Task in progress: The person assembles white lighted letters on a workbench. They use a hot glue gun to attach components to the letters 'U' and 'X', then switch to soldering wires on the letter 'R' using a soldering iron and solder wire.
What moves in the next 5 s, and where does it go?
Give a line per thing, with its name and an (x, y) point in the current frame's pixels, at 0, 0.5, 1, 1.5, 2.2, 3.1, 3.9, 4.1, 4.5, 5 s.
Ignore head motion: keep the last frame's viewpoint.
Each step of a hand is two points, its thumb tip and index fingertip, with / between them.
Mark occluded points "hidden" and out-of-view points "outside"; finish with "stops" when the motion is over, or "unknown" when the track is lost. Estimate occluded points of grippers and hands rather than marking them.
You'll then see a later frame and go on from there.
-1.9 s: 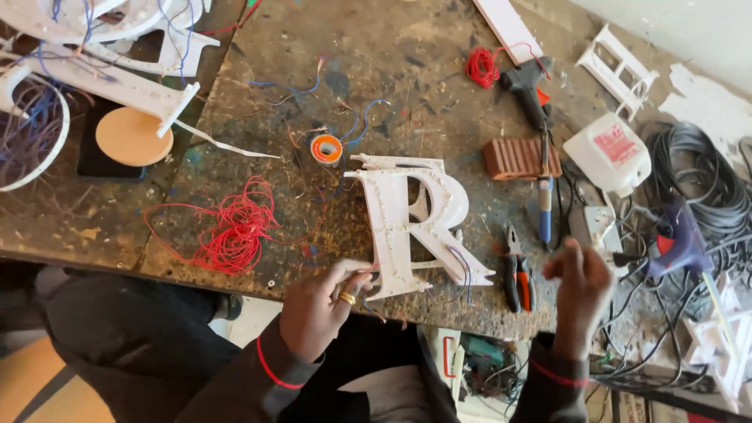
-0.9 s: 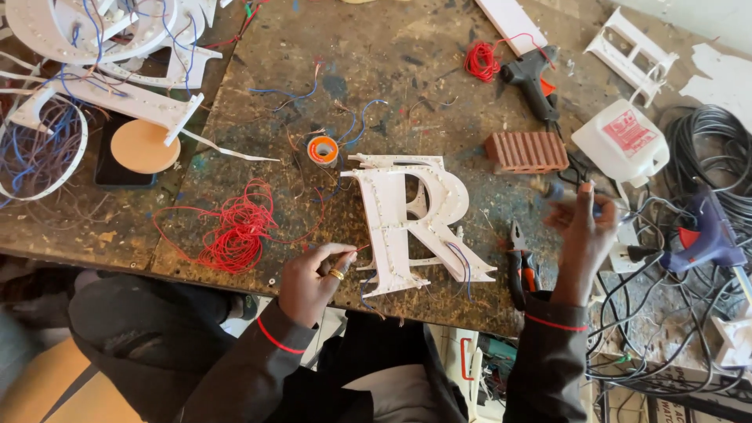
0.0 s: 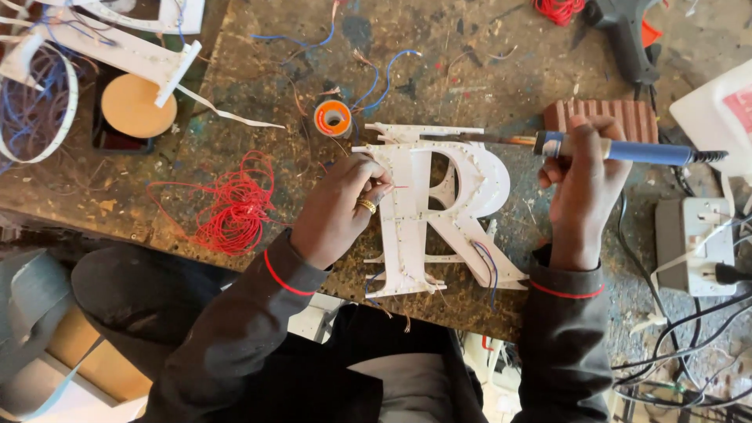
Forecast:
blue-handled soldering iron: (562, 146) (539, 149) (531, 174) (528, 175) (530, 179) (528, 178) (542, 170) stops
short red wire piece: (397, 187) (399, 204) (410, 212) stops
left hand: (379, 187)/(381, 187) (394, 209)/(387, 204) (404, 212)/(398, 208) stops
right hand: (577, 123)/(582, 139) (552, 126)/(554, 150) (537, 149)/(542, 173) (532, 149)/(543, 177) (537, 153)/(544, 174) (534, 151)/(543, 170) (550, 148)/(555, 168) stops

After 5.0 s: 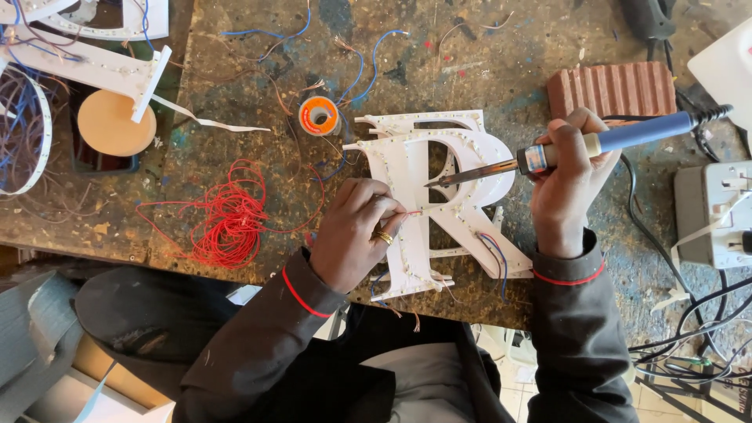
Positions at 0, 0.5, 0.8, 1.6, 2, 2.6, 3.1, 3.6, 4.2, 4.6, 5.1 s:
left hand: (405, 214)/(398, 213) (381, 206)/(395, 200) (370, 198)/(380, 193) (372, 215)/(385, 221) (368, 209)/(386, 222) (372, 211)/(389, 215) (379, 208)/(391, 216) (373, 208)/(389, 215) (390, 220)/(387, 210) (358, 210)/(386, 224) (364, 214)/(386, 227)

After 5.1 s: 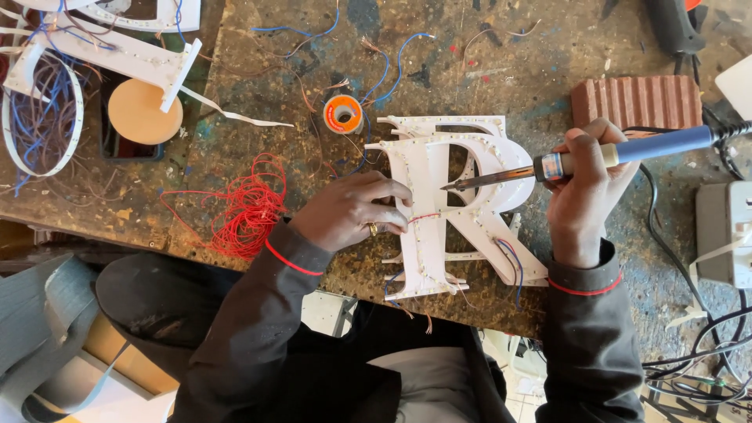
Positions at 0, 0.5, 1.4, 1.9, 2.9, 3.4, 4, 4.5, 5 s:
blue-handled soldering iron: (563, 165) (562, 164) (562, 165) (564, 164) (560, 162) (560, 163) (548, 182) stops
left hand: (380, 213)/(403, 227) (373, 209)/(404, 227) (395, 215)/(409, 214) (380, 207)/(412, 219) (407, 228)/(407, 208) (413, 217)/(406, 212) (415, 213)/(411, 207) (398, 211)/(406, 207) (411, 208)/(420, 204)
right hand: (572, 136)/(580, 166) (572, 135)/(581, 166) (571, 135)/(582, 167) (571, 135)/(583, 168) (569, 132)/(566, 155) (568, 133)/(567, 155) (553, 149)/(557, 172) (547, 150)/(548, 173) (550, 151)/(553, 176)

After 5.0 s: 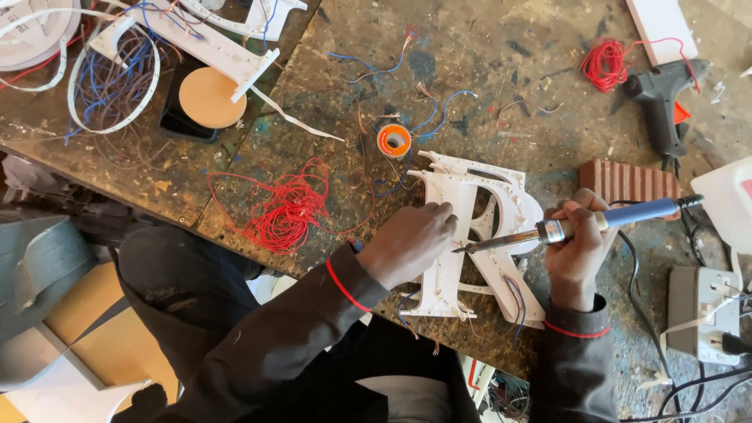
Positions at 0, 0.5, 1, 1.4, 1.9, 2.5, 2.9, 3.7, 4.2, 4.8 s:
blue-handled soldering iron: (562, 229) (562, 230) (561, 231) (561, 236) (558, 237) (553, 240) (551, 241) (547, 237) stops
left hand: (435, 234)/(444, 232) (444, 228)/(459, 231) (442, 241)/(455, 246) (427, 230)/(458, 245) (453, 238)/(459, 236) stops
right hand: (570, 207)/(570, 228) (570, 210)/(564, 228) (569, 211)/(563, 227) (571, 215)/(567, 232) (570, 212)/(564, 230) (572, 216)/(563, 233) (568, 216)/(559, 233) (562, 214)/(552, 230) stops

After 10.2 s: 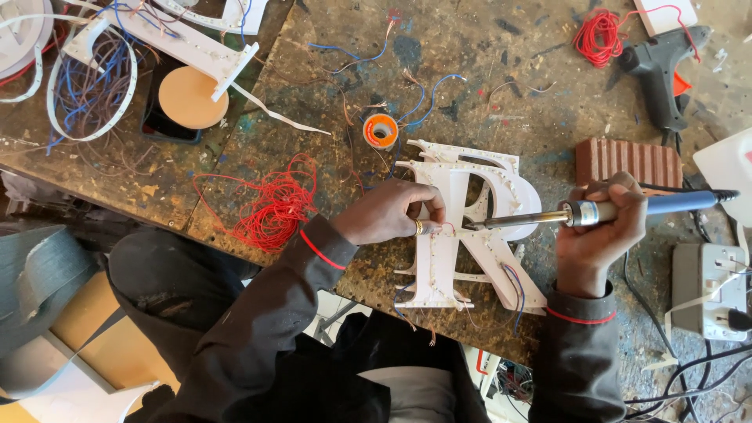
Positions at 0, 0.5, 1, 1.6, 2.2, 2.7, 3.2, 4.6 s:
blue-handled soldering iron: (592, 213) (603, 210) (591, 205) (587, 203) (591, 204) (598, 205) (594, 202) (601, 199)
left hand: (440, 231)/(436, 224) (440, 232)/(435, 225) (440, 233)/(435, 226) (440, 234)/(436, 228) (449, 222)/(449, 211) (454, 226)/(458, 211) (447, 229)/(448, 227) (355, 162)/(347, 162)
right hand: (618, 189)/(607, 207) (625, 184)/(612, 202) (610, 180)/(601, 200) (603, 180)/(594, 196) (610, 182)/(595, 199) (619, 181)/(603, 197) (612, 181)/(595, 195) (635, 176)/(607, 196)

